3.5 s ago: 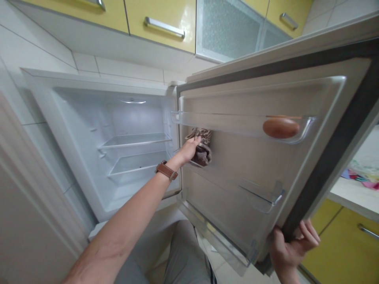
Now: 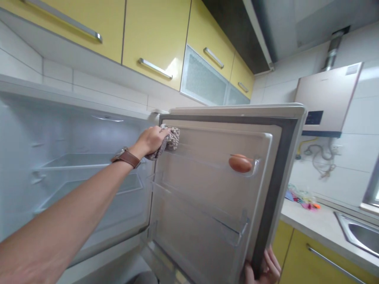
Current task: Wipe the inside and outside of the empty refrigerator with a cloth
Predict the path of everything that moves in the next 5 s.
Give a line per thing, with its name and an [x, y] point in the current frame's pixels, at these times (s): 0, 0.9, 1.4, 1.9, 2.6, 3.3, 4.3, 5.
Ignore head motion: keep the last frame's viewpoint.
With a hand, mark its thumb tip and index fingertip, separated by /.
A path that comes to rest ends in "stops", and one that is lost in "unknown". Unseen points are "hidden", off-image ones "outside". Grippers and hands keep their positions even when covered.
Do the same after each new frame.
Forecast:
brown patterned cloth: [168, 140] [198, 151] [167, 141] [197, 150] [183, 145] [170, 140] [122, 177] outside
left hand: [170, 129]/[166, 139] [210, 135]/[197, 152] [170, 129]/[163, 144] [210, 139]/[201, 151] [192, 135]/[185, 146] [173, 133]/[169, 143] [105, 165]/[114, 171] [145, 268]/[155, 267]
right hand: [247, 257]/[263, 254] [245, 268]/[265, 259] unknown

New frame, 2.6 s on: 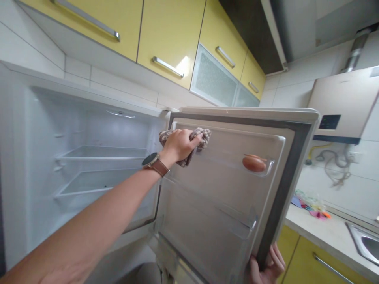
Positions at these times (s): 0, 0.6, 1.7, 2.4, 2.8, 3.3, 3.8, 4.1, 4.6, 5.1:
brown patterned cloth: [192, 143] [179, 138] [135, 170] [164, 276] [203, 241] [168, 263] [160, 251] [156, 244] [200, 271] [167, 243]
left hand: [202, 133]/[194, 144] [183, 130]/[178, 140] [120, 157]/[128, 164] [152, 256]/[161, 257] [154, 258]/[158, 242] [156, 251]/[162, 236] [156, 247]/[158, 236] [154, 246]/[157, 233] [162, 243]/[158, 238] [162, 245]/[161, 234]
right hand: [251, 253]/[269, 247] [252, 252]/[269, 247] [253, 252]/[269, 250] outside/[183, 271] [205, 246]/[208, 233] outside/[175, 271] [166, 263]/[170, 252] [162, 261]/[165, 247] outside/[213, 281] [177, 255]/[178, 247]

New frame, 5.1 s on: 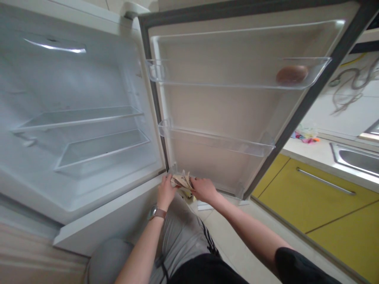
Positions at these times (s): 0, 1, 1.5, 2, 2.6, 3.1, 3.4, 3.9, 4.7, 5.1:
brown patterned cloth: [182, 182] [211, 188] [179, 182] [191, 187] [202, 191] [175, 181] [189, 187] [211, 192] [180, 183] [216, 193]
right hand: [193, 188]/[192, 183] [220, 195]/[219, 190] [188, 188]/[188, 182] [201, 195]/[200, 188] [211, 198]/[208, 191] [180, 188]/[181, 181] [197, 194]/[195, 187] [217, 199]/[217, 194] [188, 190]/[188, 184] [219, 198]/[218, 195]

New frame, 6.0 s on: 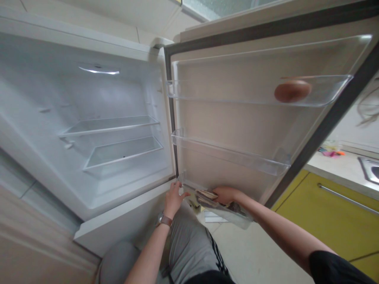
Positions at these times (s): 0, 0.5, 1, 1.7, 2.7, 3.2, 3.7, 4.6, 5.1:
brown patterned cloth: [213, 200] [187, 186] [187, 186] [188, 185] [224, 198] [239, 186] [215, 165] [181, 136] [207, 143]
left hand: [185, 190]/[182, 187] [185, 191]/[182, 186] [187, 191]/[183, 187] [187, 192]/[180, 177] [189, 192]/[182, 184] stops
right hand: [217, 203]/[213, 201] [194, 191]/[193, 188] unknown

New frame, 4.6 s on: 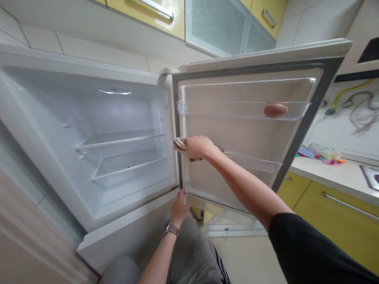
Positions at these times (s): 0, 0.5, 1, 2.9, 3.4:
brown patterned cloth: [185, 147] [208, 153] [238, 158] hidden [249, 154]
left hand: [191, 201]/[187, 194] [189, 202]/[184, 192] [189, 200]/[186, 192] [189, 163]/[190, 147] [187, 163]/[188, 147]
right hand: [189, 154]/[191, 150] [218, 161]/[216, 155] [247, 165]/[247, 162] unknown

